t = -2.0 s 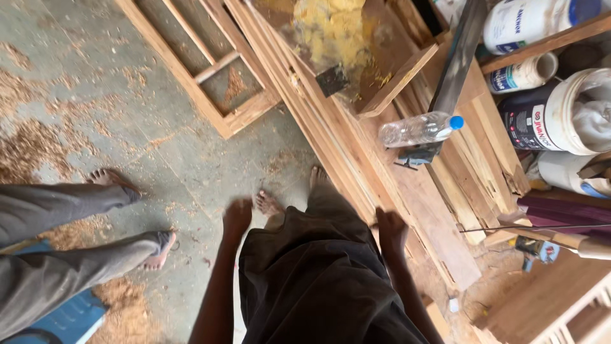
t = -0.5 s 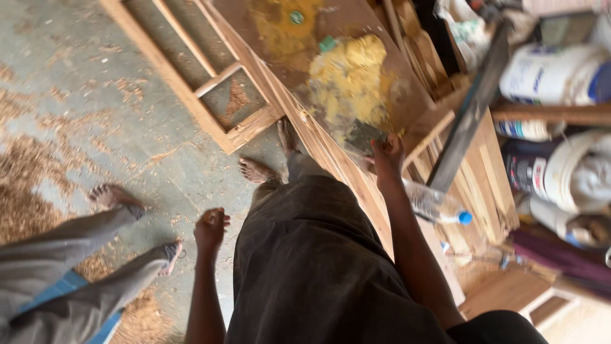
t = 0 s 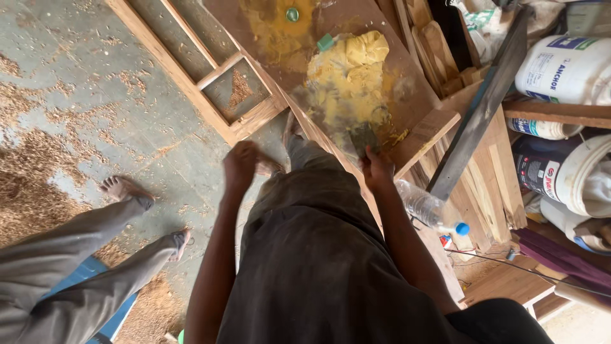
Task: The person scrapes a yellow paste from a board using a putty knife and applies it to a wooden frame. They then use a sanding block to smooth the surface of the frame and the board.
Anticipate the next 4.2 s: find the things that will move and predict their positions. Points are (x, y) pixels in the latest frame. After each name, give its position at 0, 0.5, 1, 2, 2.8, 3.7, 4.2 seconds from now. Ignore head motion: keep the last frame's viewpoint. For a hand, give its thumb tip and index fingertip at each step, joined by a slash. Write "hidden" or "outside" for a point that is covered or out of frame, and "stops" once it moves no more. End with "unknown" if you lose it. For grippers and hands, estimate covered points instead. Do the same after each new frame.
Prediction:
small green container: (326, 42) (327, 34) (322, 54) (269, 193) (254, 205) (271, 179) (271, 184)
thin small stick: hidden hidden hidden (291, 194) (306, 195) (297, 173) (296, 178)
left hand: (253, 147)/(254, 144) (331, 44)/(319, 22) (317, 61)/(319, 46) (262, 192)/(267, 176) (254, 210)/(251, 195) (266, 182)/(265, 166) (263, 186)/(267, 170)
right hand: (367, 145)/(371, 146) (369, 151)/(367, 154) (385, 97)/(385, 95) (300, 197)/(303, 187) (327, 205)/(325, 198) (316, 176)/(318, 167) (309, 181)/(312, 173)

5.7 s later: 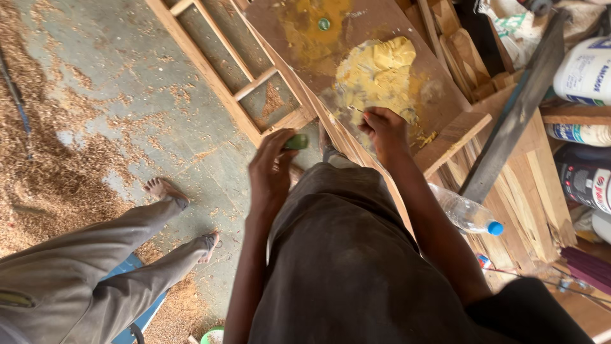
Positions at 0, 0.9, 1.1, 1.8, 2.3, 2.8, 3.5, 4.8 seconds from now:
small green container: (296, 141) (288, 147) (291, 140) (299, 136) (295, 145) (288, 146) (294, 155) (312, 134)
thin small stick: (356, 110) (356, 101) (356, 102) (365, 102) hidden hidden hidden (322, 128)
left hand: (296, 148)/(296, 132) (285, 157)/(282, 141) (289, 151)/(284, 136) (294, 147)/(291, 132) (290, 152)/(289, 139) (283, 158)/(281, 145) (289, 160)/(287, 148) (312, 143)/(312, 126)
right hand: (368, 114)/(365, 111) (364, 104)/(365, 104) (364, 105)/(365, 105) (369, 110)/(371, 105) (371, 113)/(372, 107) (366, 114)/(367, 109) (380, 107)/(382, 102) (358, 128)/(369, 94)

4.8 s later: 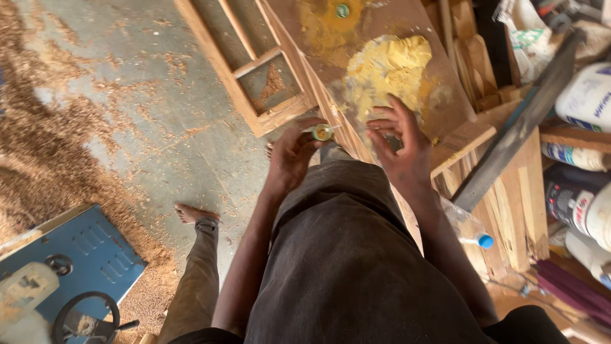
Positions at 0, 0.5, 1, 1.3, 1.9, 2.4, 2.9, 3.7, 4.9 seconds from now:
small green container: (323, 133) (330, 86) (338, 70) stops
thin small stick: (333, 127) hidden hidden hidden (329, 103) hidden hidden hidden hidden
flat dark metal scraper plate: (391, 143) (388, 141) (390, 140) (475, 129) (500, 135) (520, 156) (482, 135) (508, 176) (292, 149)
left hand: (321, 141)/(323, 124) (329, 94)/(332, 77) (338, 76)/(338, 59) (342, 87)/(334, 65) (336, 104)/(334, 100) (338, 103)/(338, 105) (338, 102)/(336, 104) (332, 110)/(332, 106) (280, 159)/(289, 147)
right hand: (371, 132)/(389, 99) (390, 152)/(410, 149) (387, 148)/(402, 148) (473, 141)/(482, 132) (506, 135)/(519, 131) (523, 155)/(533, 149) (493, 151)/(484, 132) (512, 181)/(513, 177) (306, 176)/(302, 167)

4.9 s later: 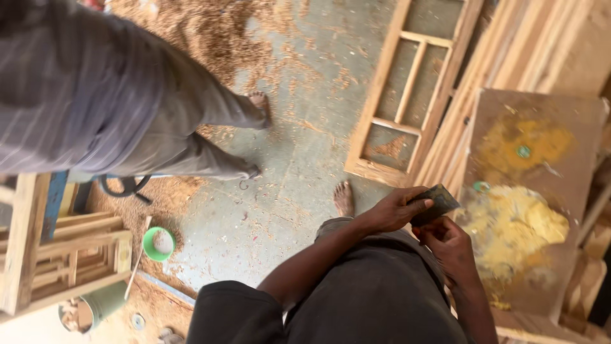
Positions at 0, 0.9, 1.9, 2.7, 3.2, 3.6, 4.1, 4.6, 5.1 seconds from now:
flat dark metal scraper plate: (434, 204) (391, 133) outside outside outside outside outside outside outside
left hand: (431, 201)/(438, 200) (388, 126)/(388, 120) outside outside outside outside outside outside outside
right hand: (421, 230)/(420, 221) (441, 197)/(441, 193) outside outside outside unknown

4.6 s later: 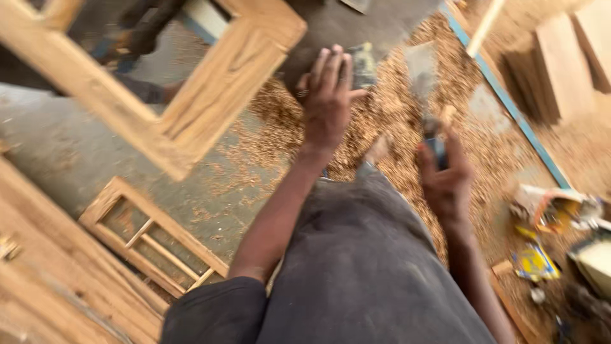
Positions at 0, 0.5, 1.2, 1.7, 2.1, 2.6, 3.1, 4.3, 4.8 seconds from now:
wide chisel with blue handle: (429, 110) (478, 142) (399, 121) (397, 118) (396, 103) (396, 110) (400, 103) (396, 92) (397, 76)
left hand: (362, 92)/(349, 59) (367, 89)/(348, 58) (364, 86)/(349, 55) (365, 87)/(348, 52) (363, 90)/(345, 57) (364, 86)/(347, 54) (365, 80)/(348, 49) (358, 85)/(351, 56) (362, 85)/(350, 55)
right hand: (425, 146)/(436, 127) (438, 177)/(428, 149) (398, 154)/(411, 125) (396, 149)/(405, 120) (397, 144)/(405, 114) (399, 139)/(408, 107) (403, 126)/(410, 93) (394, 120)/(402, 87) (397, 112)/(402, 81)

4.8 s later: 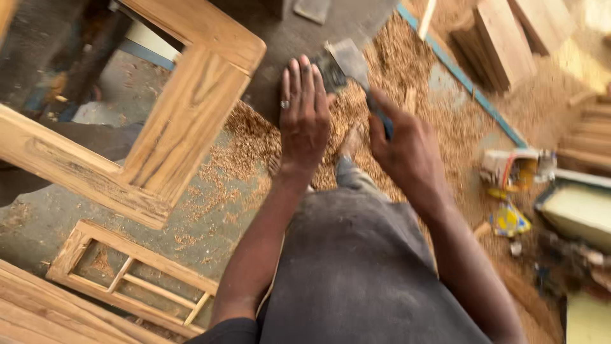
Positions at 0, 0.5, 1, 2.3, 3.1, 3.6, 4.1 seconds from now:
flat dark metal scraper plate: (329, 72) (323, 73) (324, 75) (325, 84) (326, 63) stops
wide chisel with blue handle: (367, 90) (363, 110) (365, 123) (355, 86) (394, 104) (375, 113) (375, 105)
left hand: (330, 98)/(313, 71) (332, 96)/(312, 70) (334, 104)/(304, 73) (338, 98)/(302, 74) (336, 93)/(299, 65) (337, 91)/(303, 64) (335, 88)/(309, 72)
right hand: (374, 126)/(372, 94) (368, 129)/(367, 103) (373, 156)/(373, 127) (361, 122)/(359, 96) (396, 139)/(405, 107) (377, 144)/(380, 111) (378, 129)/(377, 102)

